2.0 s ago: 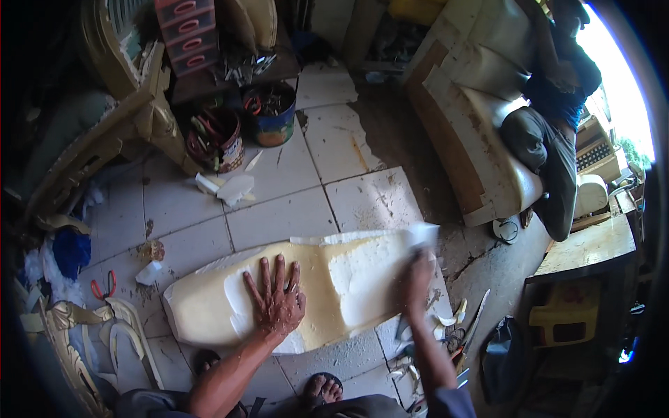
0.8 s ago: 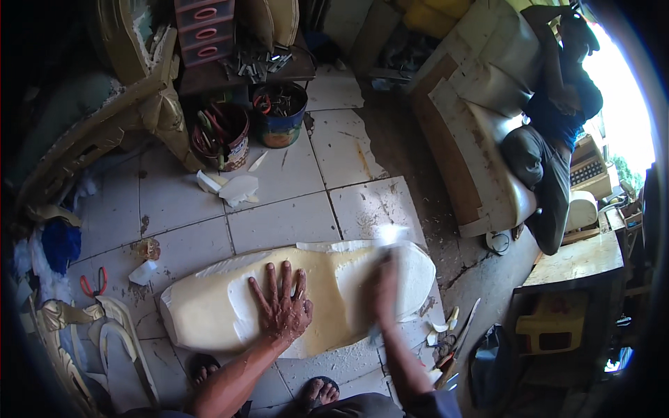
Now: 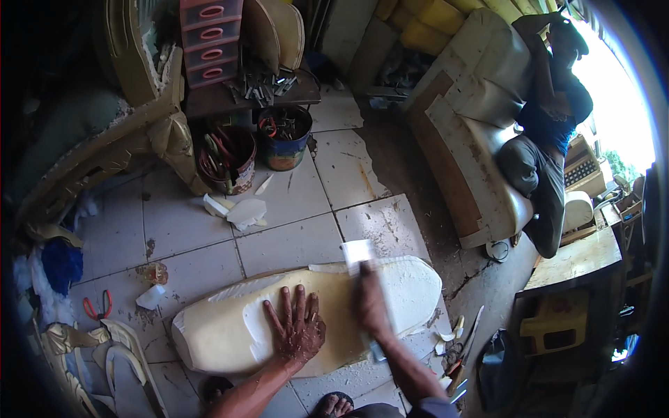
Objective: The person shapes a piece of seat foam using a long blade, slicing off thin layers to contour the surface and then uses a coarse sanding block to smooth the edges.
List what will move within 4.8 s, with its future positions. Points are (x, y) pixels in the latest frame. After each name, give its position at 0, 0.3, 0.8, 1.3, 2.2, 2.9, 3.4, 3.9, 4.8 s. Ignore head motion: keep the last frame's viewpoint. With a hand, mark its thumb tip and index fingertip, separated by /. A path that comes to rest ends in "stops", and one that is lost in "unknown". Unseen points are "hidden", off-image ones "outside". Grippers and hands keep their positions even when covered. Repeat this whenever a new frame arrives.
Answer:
long flat sanding block: (368, 299) (348, 301) (437, 286) (347, 298) (438, 288) (436, 295) (356, 326) (442, 298) (350, 322)
right hand: (359, 281)/(363, 263) (371, 276)/(377, 258) (409, 268)/(414, 255) (378, 271)/(383, 257) (426, 267)/(425, 257) (415, 282)/(407, 275) (376, 308)/(378, 292) (425, 286)/(415, 278) (360, 308)/(363, 288)

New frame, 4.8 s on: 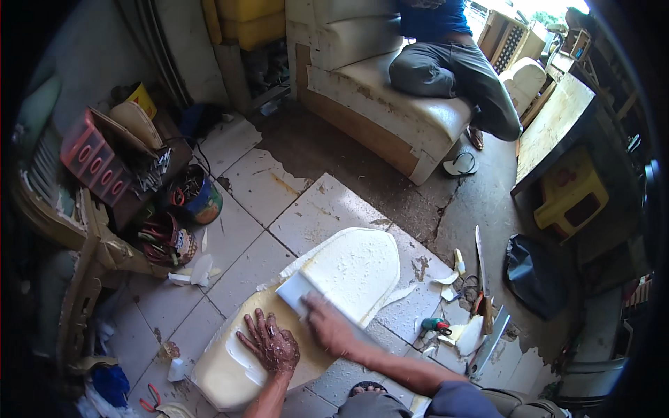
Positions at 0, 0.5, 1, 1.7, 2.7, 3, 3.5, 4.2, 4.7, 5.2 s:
long flat sanding block: (326, 316) (400, 248) (346, 296) (403, 252) (346, 327) (346, 319) (337, 304) (341, 301) (369, 332) (365, 316)
left hand: (278, 330)/(269, 315) (282, 329)/(272, 314) (282, 328)/(271, 312) (289, 327)/(277, 311) (287, 328)/(275, 312) (282, 330)/(272, 314) (293, 328)/(281, 306) stops
right hand: (328, 299)/(322, 280) (370, 240)/(366, 230) (343, 285)/(339, 268) (381, 254)/(381, 238) (318, 320)/(318, 309) (337, 351)/(342, 328) (375, 349)/(357, 330) (374, 346)/(357, 330) (388, 363)/(371, 348) (388, 353)/(372, 336)

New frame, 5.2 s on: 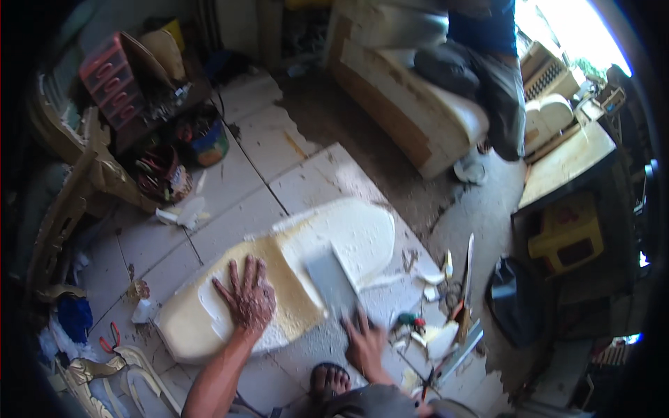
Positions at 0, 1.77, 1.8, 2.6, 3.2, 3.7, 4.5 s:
long flat sanding block: (341, 295) (379, 247) (391, 234) (367, 257) (390, 239) (333, 295) (339, 280)
right hand: (356, 338)/(344, 317) (349, 328)/(343, 311) (349, 325)/(345, 309) (359, 316)/(351, 291) (375, 296)/(368, 268) (354, 321)/(346, 296) (362, 306)/(352, 281)

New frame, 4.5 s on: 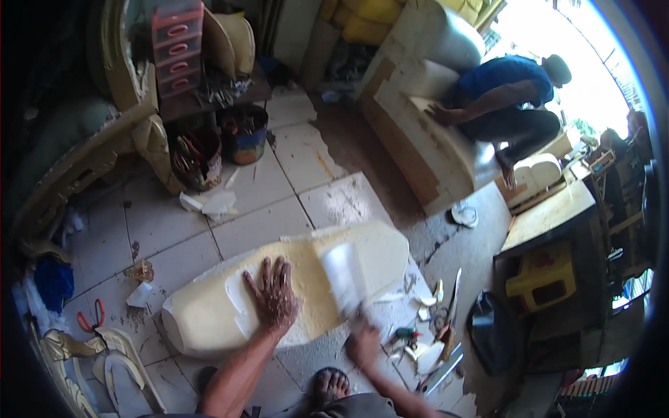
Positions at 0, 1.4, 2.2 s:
long flat sanding block: (350, 291) (321, 298) (406, 264)
left hand: (287, 291)/(285, 264) (275, 290)/(276, 262) (269, 286)/(272, 262)
right hand: (367, 316)/(363, 292) (348, 330)/(341, 308) (383, 300)/(390, 278)

